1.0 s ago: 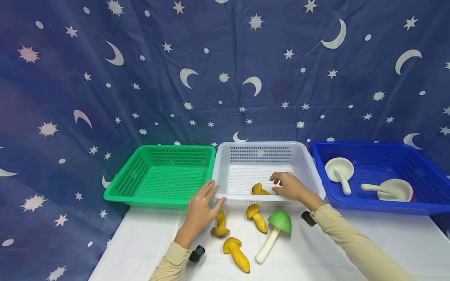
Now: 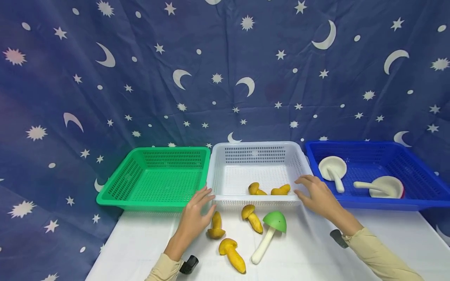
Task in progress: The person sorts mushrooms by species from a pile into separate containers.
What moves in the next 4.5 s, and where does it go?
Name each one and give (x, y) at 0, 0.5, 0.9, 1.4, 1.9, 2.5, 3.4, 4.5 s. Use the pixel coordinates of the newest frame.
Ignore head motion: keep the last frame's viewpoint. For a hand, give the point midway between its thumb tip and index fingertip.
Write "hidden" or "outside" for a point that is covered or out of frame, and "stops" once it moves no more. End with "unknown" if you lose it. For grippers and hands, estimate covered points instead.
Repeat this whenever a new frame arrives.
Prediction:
large bright yellow mushroom: (232, 254) (232, 254) (232, 254) (235, 250) (235, 247) (230, 231) (229, 209) (232, 187)
left hand: (214, 201) (220, 232) (226, 247) (230, 248) (230, 245) (224, 231) (222, 210) (226, 187)
right hand: (294, 186) (306, 187) (306, 187) unknown

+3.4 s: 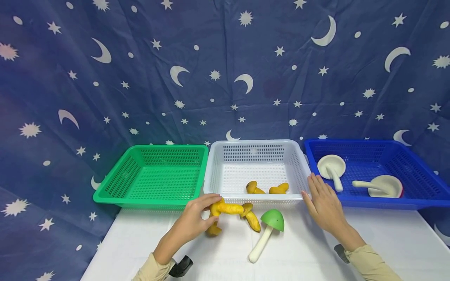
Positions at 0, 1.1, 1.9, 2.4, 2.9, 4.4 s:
large bright yellow mushroom: (226, 208) (230, 185) (232, 181) (233, 183) (231, 190) (231, 190)
left hand: (220, 208) (224, 186) (227, 182) (229, 185) (229, 184) (220, 204)

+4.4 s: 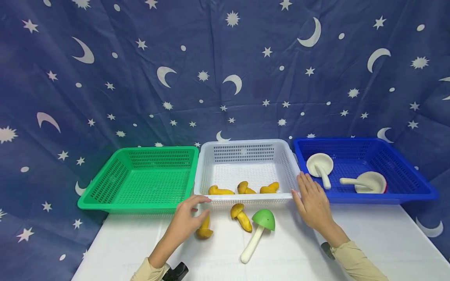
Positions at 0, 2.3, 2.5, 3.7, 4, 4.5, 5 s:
dark yellow mushroom with curved stem: (205, 227) (206, 224) (205, 222) (211, 194) (215, 189) (218, 184) (222, 179)
left hand: (210, 206) (209, 226) (208, 225) (212, 198) (216, 194) (218, 188) (223, 182)

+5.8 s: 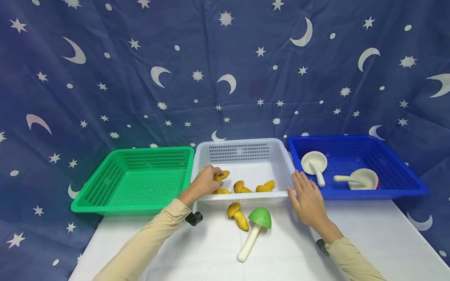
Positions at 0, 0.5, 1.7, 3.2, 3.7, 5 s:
left hand: (222, 178) (226, 184) (229, 187) (242, 218) (236, 214) (233, 218)

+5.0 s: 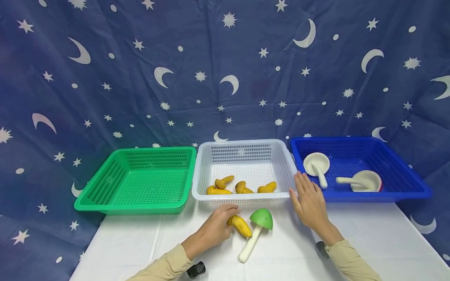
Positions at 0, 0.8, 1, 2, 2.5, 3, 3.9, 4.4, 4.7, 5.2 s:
yellow mushroom with thick stem and brownish cap: (238, 224) (237, 210) (237, 206) (237, 187) (237, 180) (238, 170) (250, 163) (252, 177) stops
left hand: (235, 218) (232, 207) (232, 203) (231, 185) (231, 177) (233, 168) (244, 165) (243, 170) (245, 172) (254, 166)

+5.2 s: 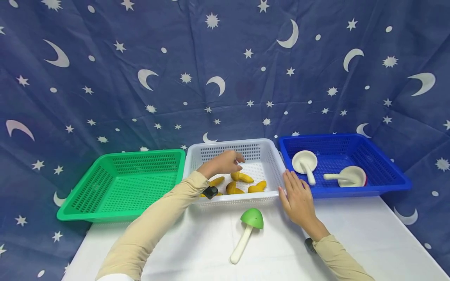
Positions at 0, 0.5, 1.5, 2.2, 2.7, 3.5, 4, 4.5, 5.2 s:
green-capped mushroom with long white stem: (247, 232) (247, 232) (247, 232) (247, 232) (247, 232) (239, 230) (219, 220) (193, 204) (167, 183)
left hand: (243, 166) (249, 185) (234, 211) (233, 225) (242, 245) (231, 246) (211, 241) (189, 224) (164, 199)

